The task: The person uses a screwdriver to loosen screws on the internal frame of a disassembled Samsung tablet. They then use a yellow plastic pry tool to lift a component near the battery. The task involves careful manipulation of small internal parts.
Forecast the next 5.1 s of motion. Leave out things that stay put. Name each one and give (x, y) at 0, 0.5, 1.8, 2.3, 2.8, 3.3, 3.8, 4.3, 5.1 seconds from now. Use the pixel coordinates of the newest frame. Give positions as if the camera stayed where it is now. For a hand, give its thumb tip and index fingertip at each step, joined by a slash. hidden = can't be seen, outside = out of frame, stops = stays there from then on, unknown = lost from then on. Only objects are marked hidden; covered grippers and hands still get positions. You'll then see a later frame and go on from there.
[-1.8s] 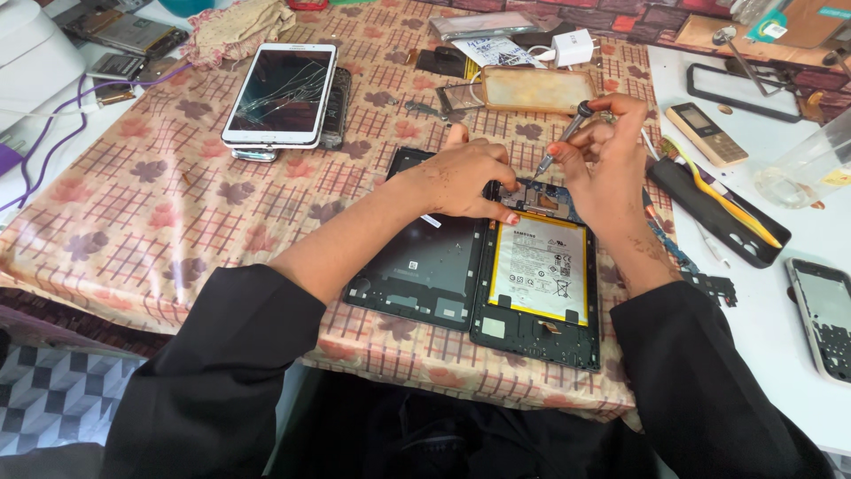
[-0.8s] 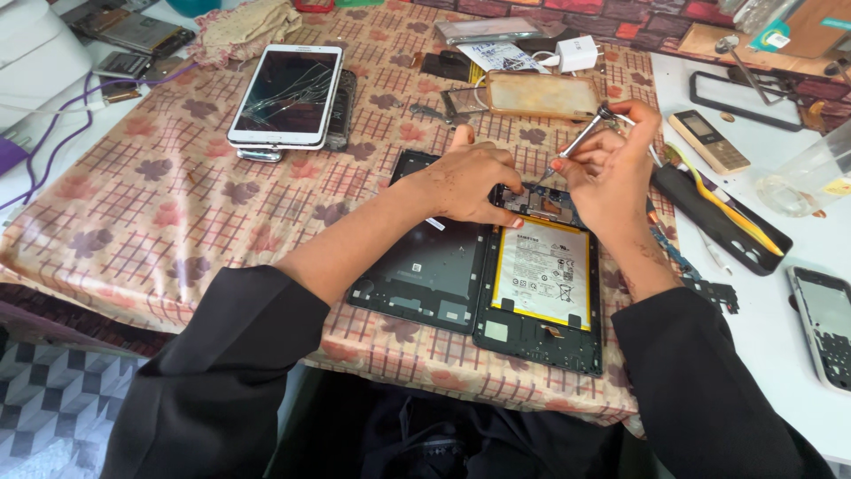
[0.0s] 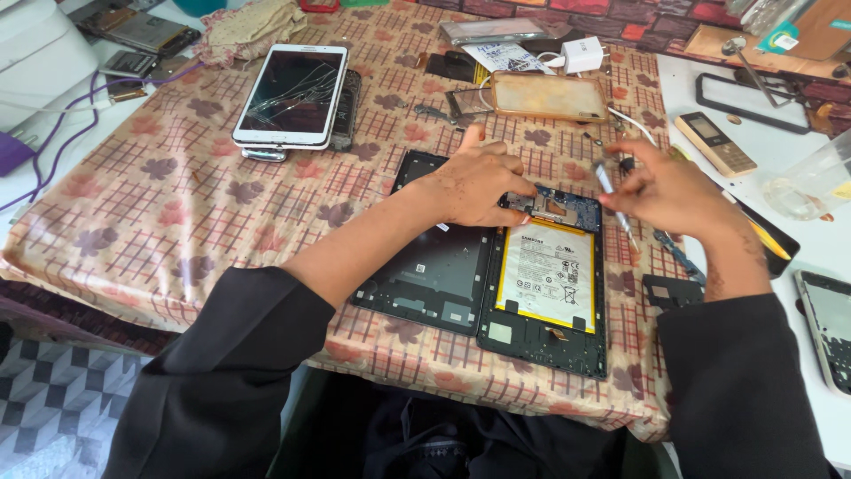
yellow toothbrush: (758, 229) (758, 229) (590, 260) (614, 281) (599, 301) (589, 292) (655, 282) (726, 216) (712, 221)
left hand: (522, 226)/(526, 197) (517, 232)/(504, 217) (535, 215)/(535, 175) (531, 237)/(540, 194) (533, 239)/(539, 191) (532, 238)/(546, 193) (531, 237)/(545, 194) (533, 237)/(547, 193) (578, 277)/(633, 188)
right hand: (604, 206)/(608, 155) (725, 205)/(756, 195) (607, 262)/(599, 253) (631, 282)/(626, 275) (618, 302)/(619, 295) (606, 294)/(603, 291) (680, 279)/(673, 266) (723, 228)/(741, 215) (626, 159)/(643, 163)

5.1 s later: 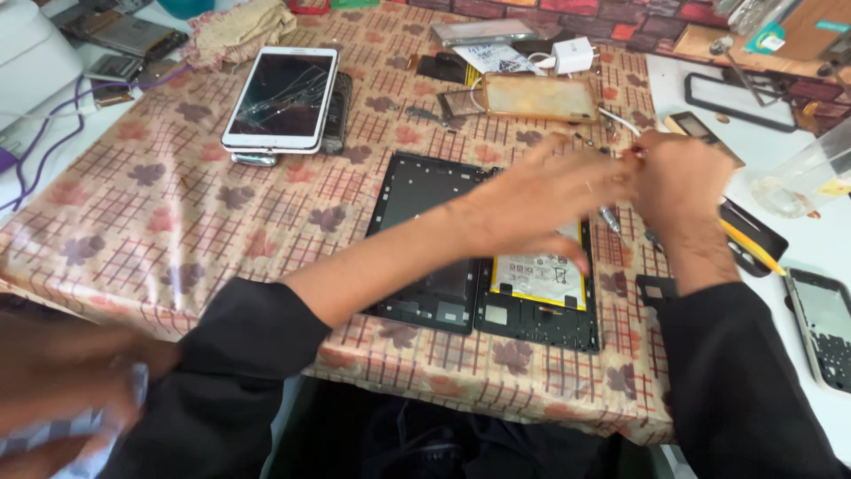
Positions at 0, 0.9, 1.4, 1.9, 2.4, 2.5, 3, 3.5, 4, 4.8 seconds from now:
left hand: (577, 276)/(632, 186) (716, 408)/(770, 402) (696, 424)/(753, 431) (694, 424)/(751, 430) (492, 33)/outside (446, 45)/(438, 17) (426, 103)/(431, 74) (424, 103)/(429, 78) outside/(464, 10) (568, 232)/(597, 204)
right hand: (625, 157)/(642, 161) (482, 55)/(495, 57) (508, 19)/(503, 36) (478, 39)/(473, 58) (551, 47)/(536, 70) (452, 100)/(456, 79) (313, 384)/(234, 369) outside/(216, 470) (487, 334)/(473, 281) (671, 265)/(693, 252)

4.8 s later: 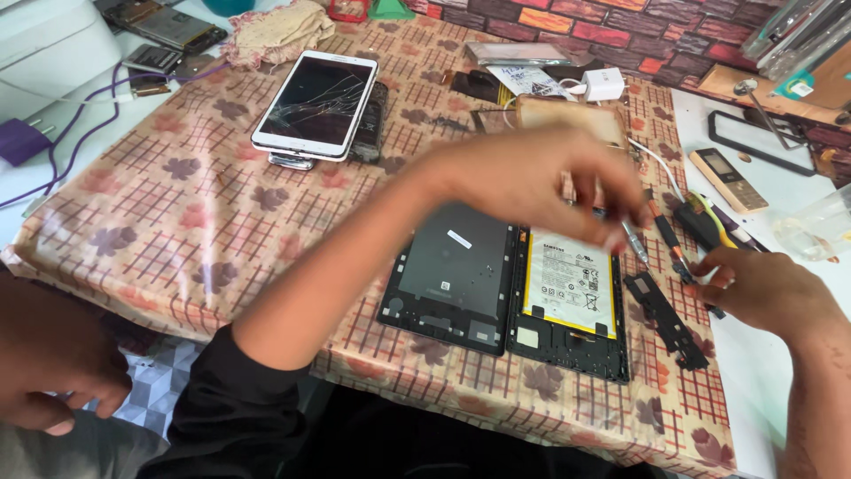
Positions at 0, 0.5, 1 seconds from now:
narrow blue circuit board: (697, 286) (692, 284) (718, 269)
left hand: (604, 252)/(632, 226) (575, 345)/(615, 266) (577, 317)/(614, 253)
right hand: (686, 290)/(706, 279) (692, 286)/(702, 262) (713, 273)/(719, 240)

